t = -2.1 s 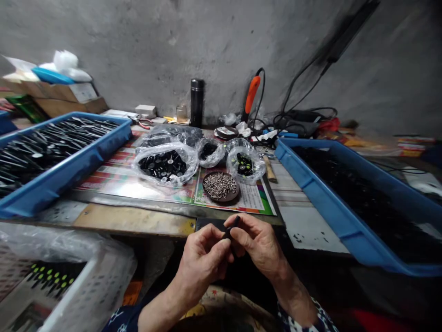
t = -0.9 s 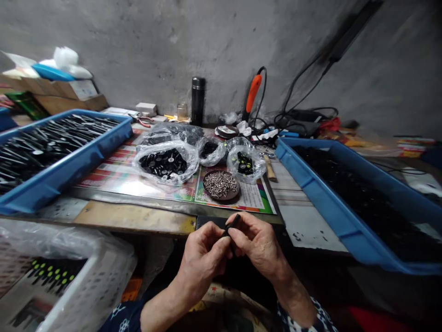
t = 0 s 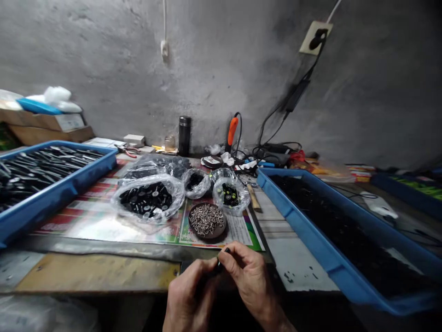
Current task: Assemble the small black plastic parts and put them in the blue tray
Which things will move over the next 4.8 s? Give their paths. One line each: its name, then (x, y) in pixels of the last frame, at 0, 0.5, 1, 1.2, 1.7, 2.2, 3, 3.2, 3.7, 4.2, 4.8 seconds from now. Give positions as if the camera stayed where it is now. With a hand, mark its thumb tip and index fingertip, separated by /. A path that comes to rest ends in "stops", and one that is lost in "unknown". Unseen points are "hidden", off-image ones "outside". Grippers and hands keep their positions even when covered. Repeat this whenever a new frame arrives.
black plastic stem with round head: (219, 266) (210, 251) (207, 248) (207, 251) (214, 258) (216, 265) (215, 270) (215, 270) (218, 273) (216, 271) (213, 270)
small black cap with green dot: hidden hidden hidden hidden (224, 258) (222, 270) (218, 272) (218, 273) (221, 274) (219, 273) (216, 272)
left hand: (220, 275)/(224, 270) (213, 257)/(211, 260) (210, 253)/(207, 257) (210, 256)/(205, 259) (215, 264)/(210, 263) (217, 272)/(213, 271) (218, 277)/(214, 276) (217, 279)/(214, 278) (221, 284)/(217, 282) (218, 281)/(214, 276) (217, 280)/(213, 273)
right hand: (219, 250)/(223, 267) (233, 200)/(228, 199) (232, 194)/(228, 199) (233, 194)/(228, 196) (228, 255)/(220, 252) (223, 271)/(221, 267) (217, 273)/(219, 270) (216, 274)/(221, 271) (222, 275)/(230, 261) (226, 273)/(222, 276) (222, 275)/(219, 274)

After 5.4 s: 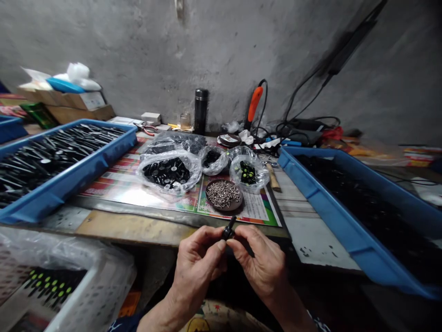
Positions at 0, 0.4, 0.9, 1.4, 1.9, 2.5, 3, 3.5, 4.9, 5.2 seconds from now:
black plastic stem with round head: (228, 231) (228, 231) (228, 232) (228, 233) (227, 231) (228, 230) (227, 230) (223, 229) (223, 231) (219, 232)
left hand: (233, 240)/(228, 237) (232, 240)/(229, 236) (231, 239)/(227, 235) (229, 241)/(227, 237) (230, 242)/(227, 238) (228, 241)/(223, 235) (230, 241)/(226, 235) (226, 239)/(222, 235) (225, 243)/(221, 237) (222, 242)/(219, 238)
right hand: (235, 236)/(232, 239) (236, 237)/(236, 231) (238, 234)/(236, 233) (234, 226)/(237, 203) (231, 228)/(234, 204) (227, 233)/(231, 237) (230, 237)/(229, 240) (224, 229)/(223, 239) (222, 233)/(223, 247) (217, 233)/(220, 245)

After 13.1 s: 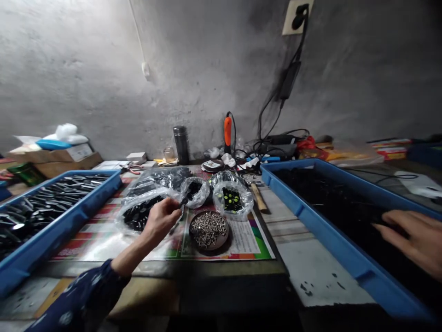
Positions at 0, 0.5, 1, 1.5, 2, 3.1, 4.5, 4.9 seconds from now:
black plastic stem with round head: hidden hidden (287, 247) (247, 256) (224, 261) (213, 274) (213, 285) (216, 279)
small black plastic clip: hidden hidden (191, 189) (199, 227) (208, 261) (191, 263) stops
left hand: (183, 209)/(180, 210) (196, 198)/(193, 197) (195, 193)/(190, 199) (211, 240)/(210, 232) (219, 277)/(214, 274) (206, 273)/(204, 271) (212, 280)/(208, 275) (204, 272)/(202, 268)

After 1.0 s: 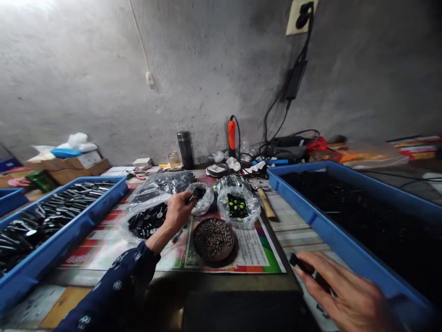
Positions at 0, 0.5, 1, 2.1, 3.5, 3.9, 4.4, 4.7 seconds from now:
black plastic stem with round head: (298, 263) (253, 272) (229, 276) (217, 290) (217, 302) (220, 296) (219, 301) (218, 302)
small black plastic clip: (194, 196) (202, 237) (211, 275) (193, 277) (198, 276) (197, 278) (211, 306) (215, 303)
left hand: (198, 199)/(193, 205) (214, 253)/(214, 242) (223, 294)/(218, 291) (209, 290)/(207, 286) (216, 298)/(211, 290) (206, 288)/(205, 282) (215, 315)/(212, 316) (219, 314)/(219, 321)
right hand: (308, 267)/(296, 262) (254, 282)/(249, 280) (227, 288)/(225, 297) (215, 313)/(215, 311) (209, 320)/(212, 323) (213, 317)/(215, 307) (213, 322)/(216, 294) (213, 325)/(218, 295)

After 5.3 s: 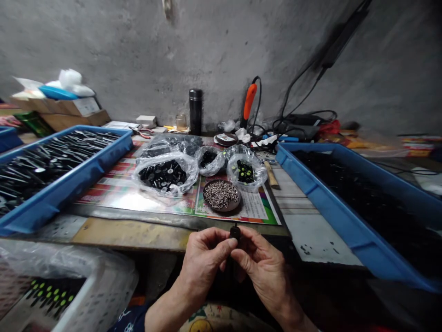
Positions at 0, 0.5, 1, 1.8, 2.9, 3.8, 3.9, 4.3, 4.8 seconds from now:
black plastic stem with round head: (235, 233) (235, 239) (232, 234) (171, 218) (177, 221) (215, 235) (218, 236) (226, 243) (226, 251)
black plastic disc piece: hidden hidden hidden hidden (189, 201) (225, 226) (227, 228) (233, 237) (231, 248)
left hand: (241, 238)/(236, 246) (239, 246)/(238, 253) (236, 237)/(231, 243) (171, 217)/(176, 227) (177, 220)/(180, 230) (220, 238)/(214, 249) (223, 239)/(216, 250) (227, 249)/(223, 257) (227, 257)/(226, 263)
right hand: (230, 247)/(231, 230) (235, 236)/(237, 245) (231, 229)/(233, 238) (181, 187)/(176, 189) (197, 198)/(195, 203) (231, 220)/(229, 224) (233, 220)/(231, 226) (236, 224)/(236, 232) (230, 240)/(236, 253)

